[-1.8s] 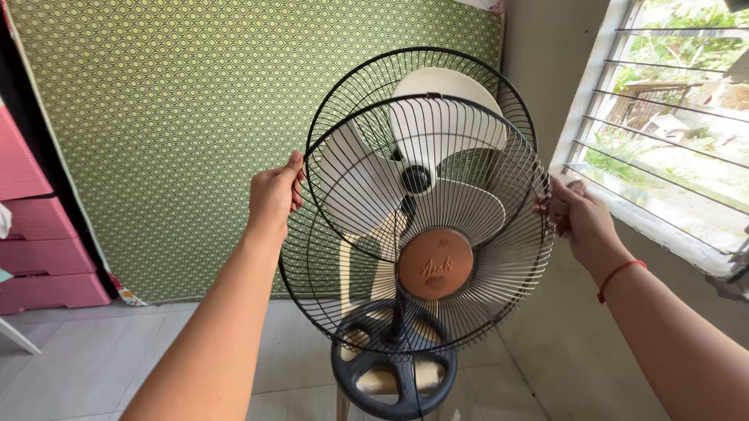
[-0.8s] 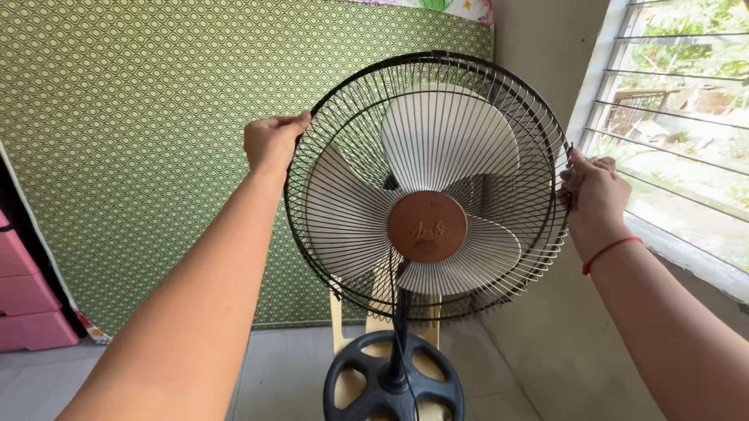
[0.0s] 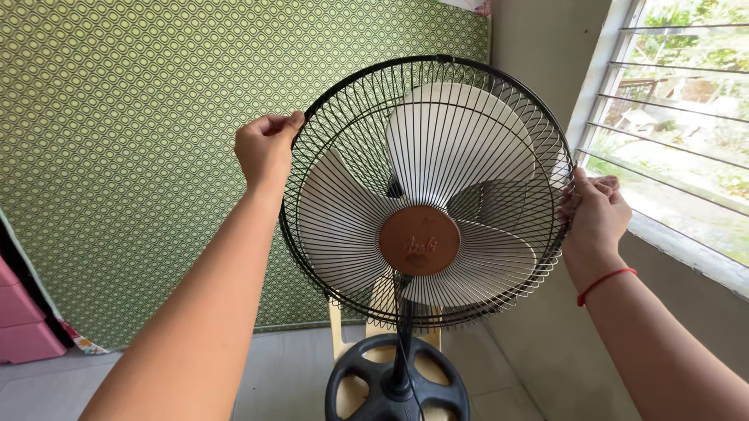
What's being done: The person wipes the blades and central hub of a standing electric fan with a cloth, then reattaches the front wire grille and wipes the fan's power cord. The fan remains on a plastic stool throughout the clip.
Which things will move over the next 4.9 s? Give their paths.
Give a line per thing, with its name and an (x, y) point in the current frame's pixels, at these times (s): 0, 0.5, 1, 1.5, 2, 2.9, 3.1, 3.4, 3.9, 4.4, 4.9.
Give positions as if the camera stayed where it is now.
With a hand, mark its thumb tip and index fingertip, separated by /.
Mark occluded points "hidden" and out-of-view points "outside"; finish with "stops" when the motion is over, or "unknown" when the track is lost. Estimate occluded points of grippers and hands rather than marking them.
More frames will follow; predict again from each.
pinkish-brown cloth: (570, 202) (577, 200) (575, 203) (572, 218) (568, 218) (570, 212) (573, 247) (524, 314) (542, 303) (576, 208) (568, 208)
left hand: (302, 114)/(296, 128) (297, 119)/(294, 132) (279, 151)/(282, 150) (280, 173)/(284, 175) (279, 171)/(280, 169) (278, 174)/(278, 171) (271, 220)/(279, 222) (298, 270)/(306, 266) (292, 269)/(295, 263) (268, 188)/(278, 185) (272, 162)/(286, 174)
right hand: (580, 171)/(586, 187) (582, 168)/(588, 187) (582, 166)/(584, 180) (590, 191)/(582, 192) (579, 194)/(582, 192) (586, 182)/(570, 178) (581, 223)/(575, 213) (527, 291)/(524, 293) (551, 284)/(545, 282) (590, 164)/(569, 178) (587, 169)/(571, 177)

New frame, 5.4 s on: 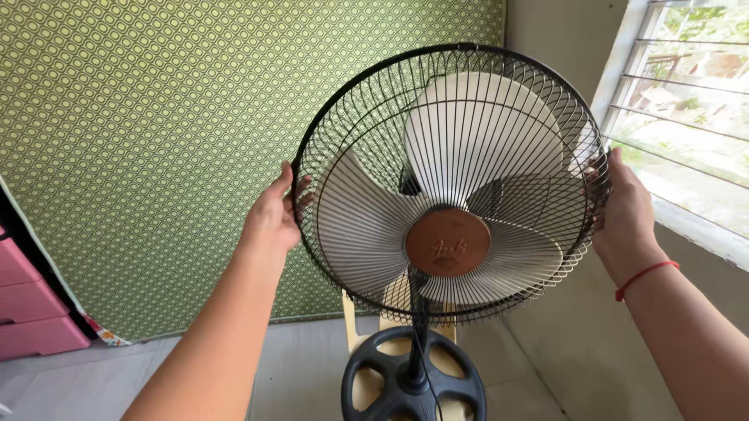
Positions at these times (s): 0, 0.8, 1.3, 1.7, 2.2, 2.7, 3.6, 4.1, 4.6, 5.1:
front wire grille with copper badge: (447, 228) (454, 232) (456, 229) (449, 230) (451, 229) (448, 230) (439, 235) (431, 221) stops
pinkish-brown cloth: (597, 199) (607, 204) (608, 197) (616, 206) (646, 218) (630, 195) (549, 309) (531, 313) (541, 315) (536, 312)
left hand: (285, 165)/(300, 176) (288, 158)/(319, 180) (288, 159)/(307, 170) (263, 189)/(290, 203) (297, 232)/(322, 245) (295, 229)/(297, 220) (402, 334)/(398, 319) (398, 322)/(395, 312) (401, 317)/(399, 310) (403, 313)/(400, 307)
right hand: (619, 152)/(598, 161) (624, 145)/(583, 162) (621, 136)/(581, 154) (625, 166)/(596, 165) (648, 174)/(632, 173) (615, 146)/(594, 173) (544, 292)/(539, 295) (539, 289)/(544, 299) (545, 290)/(533, 291) (542, 284)/(531, 283)

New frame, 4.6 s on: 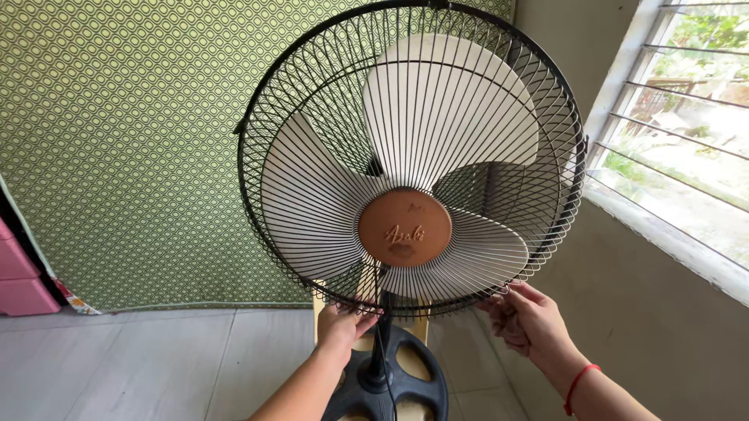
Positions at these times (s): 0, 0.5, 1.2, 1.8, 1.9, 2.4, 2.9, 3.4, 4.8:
front wire grille with copper badge: (405, 212) (405, 207) (411, 203) (428, 204) (427, 204) (426, 194) (425, 206) (416, 201) (437, 199)
standing fan with white blades: (396, 199) (395, 196) (397, 193) (409, 192) (408, 192) (407, 185) (408, 194) (400, 192) (419, 189)
pinkish-brown cloth: (504, 318) (499, 314) (492, 302) (497, 298) (499, 299) (488, 293) (491, 305) (504, 290) (507, 287)
left hand: (361, 308)/(360, 301) (363, 304)/(361, 298) (297, 258)/(287, 234) (297, 256)/(296, 212) (297, 255)/(295, 210) (297, 248)/(293, 210) (294, 268)/(302, 255) (286, 267)/(296, 264) (245, 275)/(267, 257)
right hand: (511, 291)/(499, 292) (508, 285)/(497, 282) (492, 272)/(497, 281) (512, 261)/(494, 254) (531, 274)/(498, 264) (511, 247)/(491, 237) (503, 261)/(485, 273) (562, 237)/(511, 236) (568, 227)/(530, 217)

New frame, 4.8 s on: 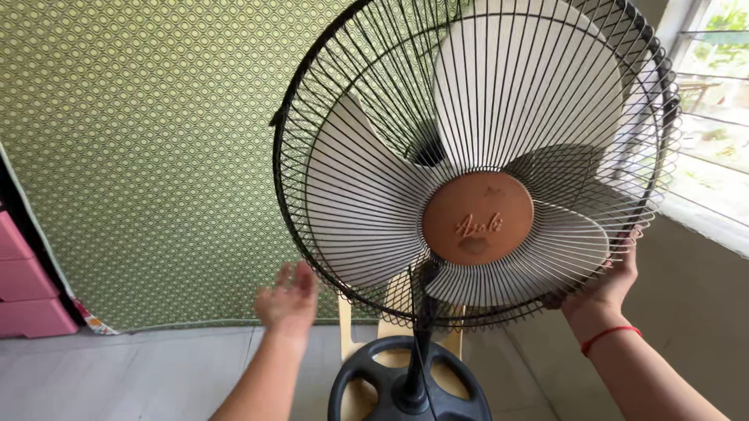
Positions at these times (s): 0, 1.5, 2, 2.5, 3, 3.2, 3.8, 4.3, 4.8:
front wire grille with copper badge: (477, 201) (469, 215) (473, 227) (469, 220) (471, 227) (476, 220) (469, 224) (471, 222) (452, 213)
standing fan with white blades: (456, 191) (445, 198) (451, 209) (448, 201) (451, 209) (453, 200) (446, 209) (450, 210) (440, 203)
pinkish-brown cloth: (564, 297) (574, 296) (597, 285) (594, 282) (594, 286) (602, 279) (611, 134) (544, 216) outside
left hand: (266, 289)/(289, 268) (260, 134)/(285, 150) (204, 109)/(253, 113) (267, 65)/(325, 99) (231, 109)/(265, 117) (259, 174)/(301, 175) (357, 291)/(353, 269) (364, 291)/(351, 271) (374, 288)/(378, 315)
right hand: (638, 229)/(585, 218) (649, 226)/(597, 232) (677, 195)/(618, 191) (672, 199)/(594, 205) (679, 207)/(619, 202) (655, 212)/(603, 210) (597, 145)/(595, 118) (521, 265)/(498, 234) (717, 218)/(688, 222)

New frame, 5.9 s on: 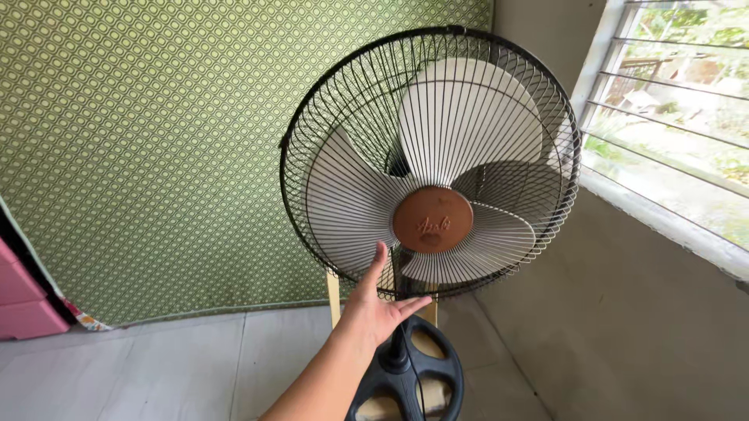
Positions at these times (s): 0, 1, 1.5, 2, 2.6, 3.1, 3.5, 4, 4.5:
pinkish-brown cloth: hidden (456, 210) (430, 211) (392, 229) (379, 247) (481, 214) (420, 233) (417, 232) (400, 279)
left hand: (375, 245)/(375, 275) (368, 257)/(335, 272) (368, 258)/(334, 266) (363, 261)/(333, 273) (361, 260)/(338, 269) (361, 264)/(332, 273) (361, 264)/(329, 275) (357, 265)/(342, 267) (356, 264)/(337, 272)
right hand: (643, 252)/(639, 236) (455, 221)/(462, 195) (433, 209)/(426, 187) (398, 231)/(393, 204) (380, 239)/(379, 229) (490, 208)/(504, 199) (429, 241)/(423, 216) (427, 235)/(417, 217) (414, 275)/(413, 251)

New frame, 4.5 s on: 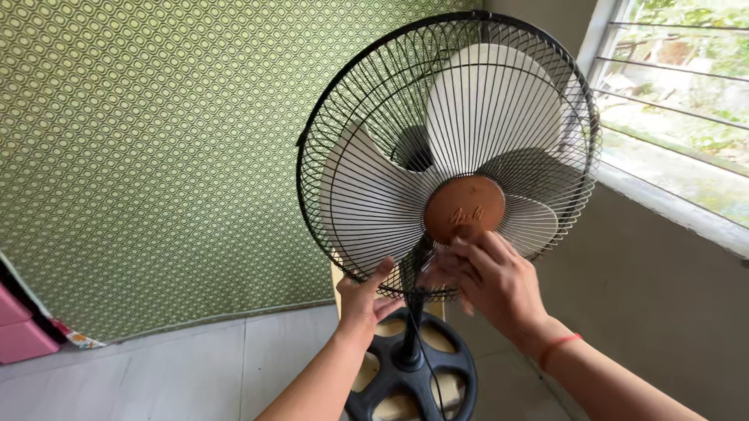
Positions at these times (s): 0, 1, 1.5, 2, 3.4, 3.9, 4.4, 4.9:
pinkish-brown cloth: (446, 272) (542, 265) (497, 346) (456, 362) (417, 344) (404, 348) (414, 362) (439, 369)
black power cord: (434, 374) (434, 374) (434, 374) (434, 374) outside outside outside outside
left hand: (389, 260)/(363, 269) (393, 259)/(371, 266) (396, 269)/(361, 266) (418, 273)/(380, 267) (381, 340)/(383, 338) (391, 331)/(405, 321) (391, 299)/(403, 306) (391, 292)/(399, 294)
right hand: (459, 268)/(459, 243) (548, 241)/(546, 236) (483, 308)/(480, 326) (435, 351)/(421, 334) (436, 328)/(429, 326) (400, 313)/(394, 316) (399, 310)/(403, 331) (428, 321)/(423, 335)

